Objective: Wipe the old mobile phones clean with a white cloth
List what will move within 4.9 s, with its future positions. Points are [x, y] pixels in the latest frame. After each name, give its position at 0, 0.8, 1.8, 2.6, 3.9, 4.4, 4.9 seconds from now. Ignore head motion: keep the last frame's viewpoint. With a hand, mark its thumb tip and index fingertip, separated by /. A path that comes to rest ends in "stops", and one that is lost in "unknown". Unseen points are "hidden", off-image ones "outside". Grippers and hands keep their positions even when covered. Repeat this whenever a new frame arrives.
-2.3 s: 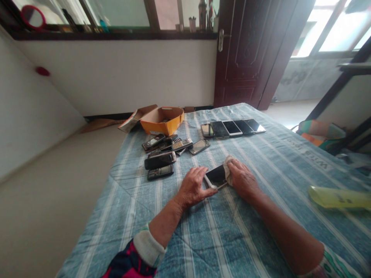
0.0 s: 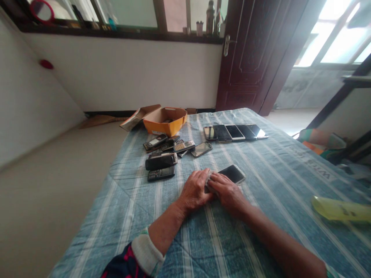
white smartphone: [225, 178] [225, 178] [226, 181] [227, 183] [222, 176] [221, 166] [220, 166]
white cloth: [208, 182] [215, 182] [208, 186] [225, 186] [230, 168] [207, 169] [205, 169]
left hand: [215, 194]/[212, 171] [214, 195]/[212, 171] [208, 194]/[211, 172] [222, 207]/[216, 177] [212, 190]/[212, 167] [209, 177]/[208, 153] [209, 178]/[206, 154]
right hand: [217, 187]/[205, 184] [223, 192]/[210, 185] [207, 195]/[197, 187] [232, 191]/[223, 183] [233, 171]/[225, 166] [210, 171]/[201, 171] [208, 171]/[200, 170]

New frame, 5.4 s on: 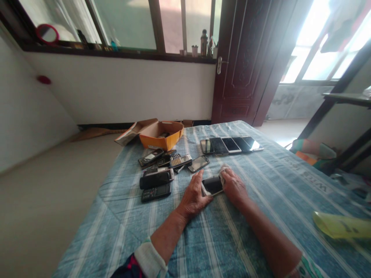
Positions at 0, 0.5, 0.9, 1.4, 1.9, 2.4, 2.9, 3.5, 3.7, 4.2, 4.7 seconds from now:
white cloth: [223, 175] [209, 184] [221, 183] [222, 183] [205, 182] [206, 181] [206, 181] [209, 187] [222, 181] [206, 184] [206, 181]
right hand: [223, 178]/[218, 177] [215, 189]/[207, 186] [222, 189]/[214, 185] [223, 193]/[215, 188] [208, 192]/[201, 195] [206, 189]/[199, 189] [205, 188]/[198, 188] [213, 198]/[203, 197] [228, 192]/[217, 187] [210, 195]/[201, 197] [206, 189]/[199, 189]

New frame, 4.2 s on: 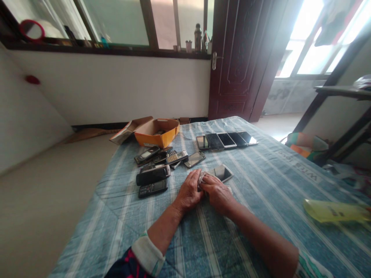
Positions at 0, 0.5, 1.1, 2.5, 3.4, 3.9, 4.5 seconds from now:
right hand: [205, 189]/[197, 191] [202, 184]/[195, 184] [201, 182]/[195, 179] [199, 184]/[193, 181] [201, 184]/[196, 183] [202, 185]/[196, 184] [211, 189]/[202, 191]

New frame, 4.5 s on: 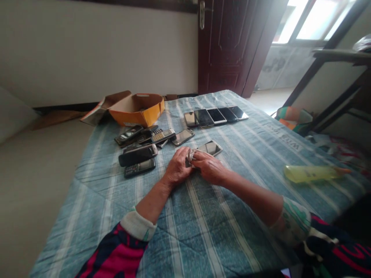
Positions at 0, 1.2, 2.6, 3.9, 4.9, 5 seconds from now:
white cloth: [191, 157] [195, 154] [199, 158] [196, 154] [189, 157] [187, 157]
right hand: [199, 166]/[189, 169] [199, 161]/[193, 161] [203, 166]/[195, 165] [204, 159]/[195, 160] [191, 156]/[189, 157] [188, 158]/[186, 158]

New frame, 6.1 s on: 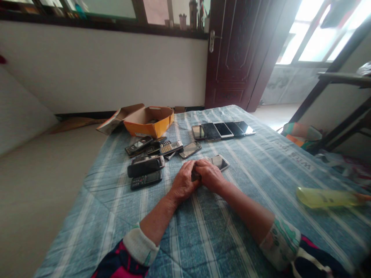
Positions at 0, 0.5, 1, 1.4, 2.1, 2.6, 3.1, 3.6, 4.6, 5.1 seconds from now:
white cloth: [195, 171] [197, 170] [208, 166] [213, 163] [210, 165] [204, 167] [216, 164] [218, 161] [204, 166] [201, 168]
right hand: [197, 174]/[193, 177] [201, 176]/[194, 178] [207, 178]/[198, 179] [210, 169]/[203, 172] [210, 174]/[201, 175] [203, 178]/[195, 180] [215, 170]/[207, 170] [217, 167]/[210, 166] [209, 172]/[200, 171] [204, 176]/[198, 180]

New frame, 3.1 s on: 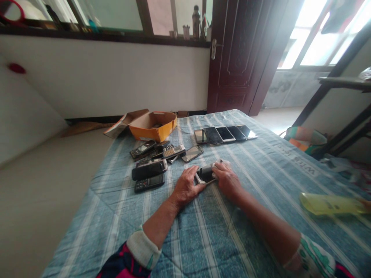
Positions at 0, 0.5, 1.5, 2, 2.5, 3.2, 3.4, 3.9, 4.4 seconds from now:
white cloth: [218, 168] [220, 165] [206, 170] [203, 171] [204, 167] [205, 170] [205, 172] [220, 162] [212, 165]
left hand: [203, 185]/[201, 168] [204, 184]/[202, 168] [205, 183]/[203, 169] [207, 182]/[204, 168] [208, 182]/[204, 167] [209, 183]/[206, 168] [208, 182]/[205, 169] [210, 182]/[207, 169] [211, 182]/[207, 169]
right hand: [217, 173]/[209, 173] [219, 170]/[212, 169] [211, 175]/[202, 174] [206, 180]/[200, 183] [205, 178]/[198, 179] [206, 179]/[201, 182] [205, 181]/[202, 184] [224, 165]/[217, 167] [217, 171]/[210, 172]

